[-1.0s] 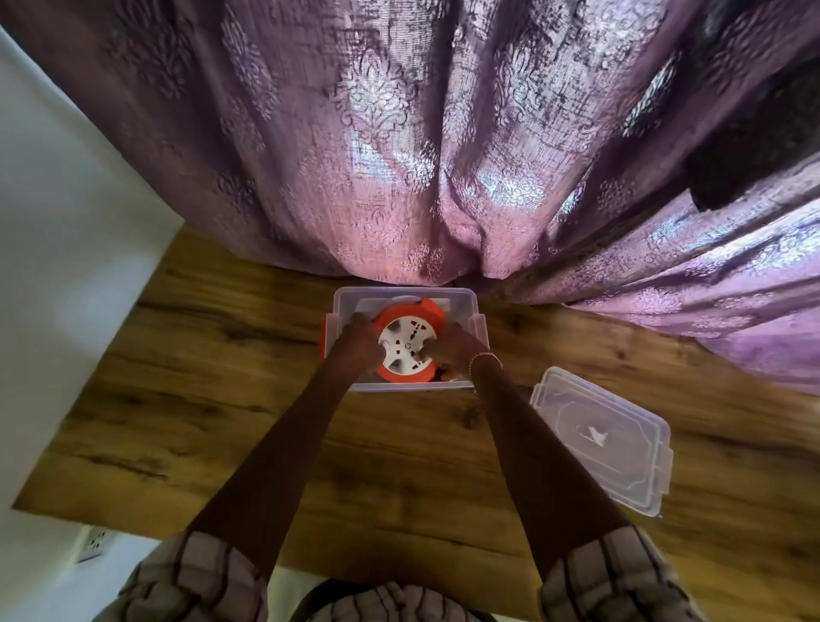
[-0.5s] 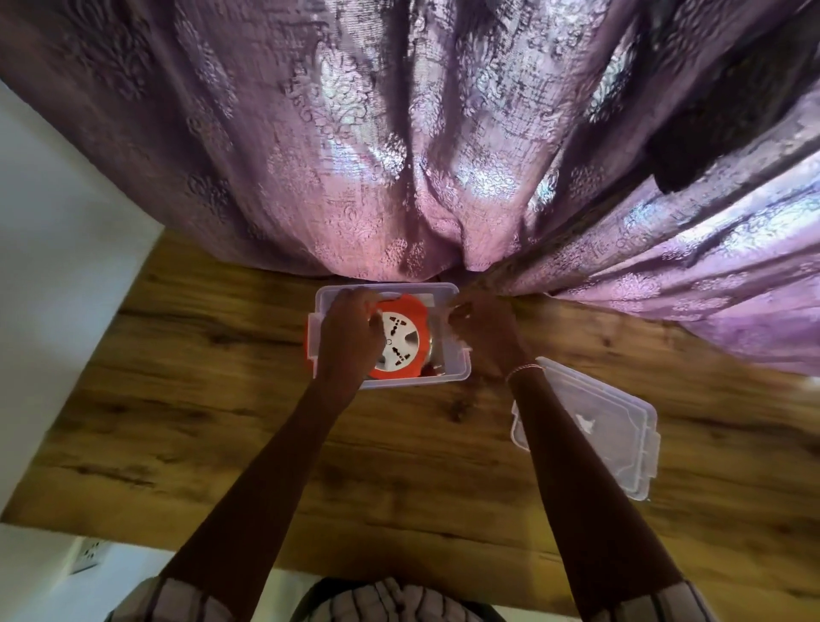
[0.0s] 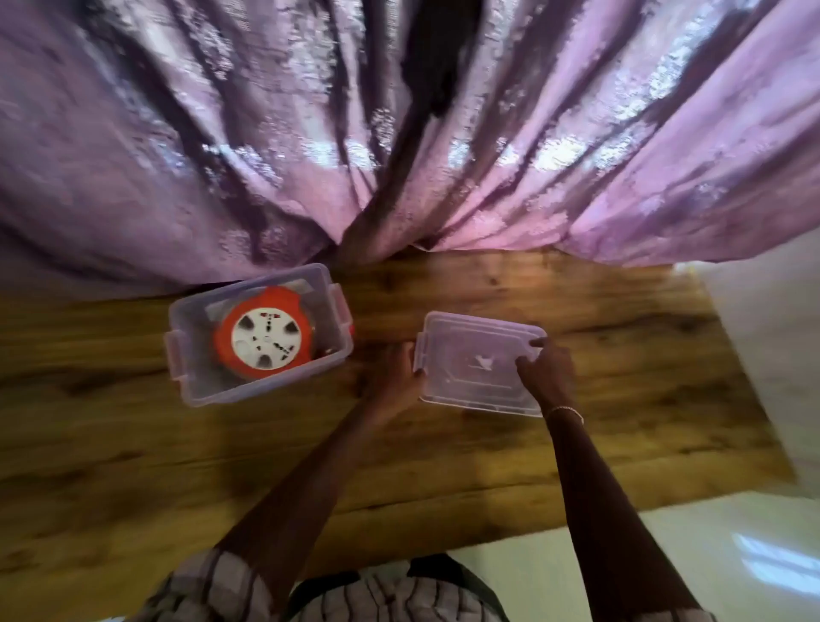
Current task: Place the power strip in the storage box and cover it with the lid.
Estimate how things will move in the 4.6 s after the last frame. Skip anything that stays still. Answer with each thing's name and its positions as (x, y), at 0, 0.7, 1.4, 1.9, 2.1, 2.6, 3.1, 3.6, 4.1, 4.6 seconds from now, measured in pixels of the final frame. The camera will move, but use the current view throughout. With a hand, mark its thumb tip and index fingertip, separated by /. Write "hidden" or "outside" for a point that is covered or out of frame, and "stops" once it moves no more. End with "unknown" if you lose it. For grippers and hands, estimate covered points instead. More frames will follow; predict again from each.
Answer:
clear storage box with red latches: (260, 336) (260, 336) (260, 336) (260, 336) (260, 336) (278, 375) (279, 376) (280, 374) (279, 375) (272, 378)
clear plastic lid: (483, 363) (458, 322) (254, 325) (250, 329) (254, 330) (271, 374) (272, 375) (273, 373) (272, 375) (263, 379)
left hand: (427, 361)/(422, 352) (370, 326)/(369, 303) (172, 353)/(136, 322) (178, 352)/(156, 324) (182, 363)/(156, 330) (193, 392)/(170, 373) (199, 393)/(203, 405) (200, 395)/(196, 398) (192, 392)/(184, 392) (188, 397)/(192, 394)
right hand: (520, 363)/(529, 351) (536, 309)/(523, 321) (361, 313)/(350, 285) (344, 317)/(337, 293) (346, 326)/(343, 298) (367, 354)/(362, 331) (362, 350)/(349, 353) (363, 352)/(347, 347) (361, 339)/(355, 342) (352, 338)/(349, 319)

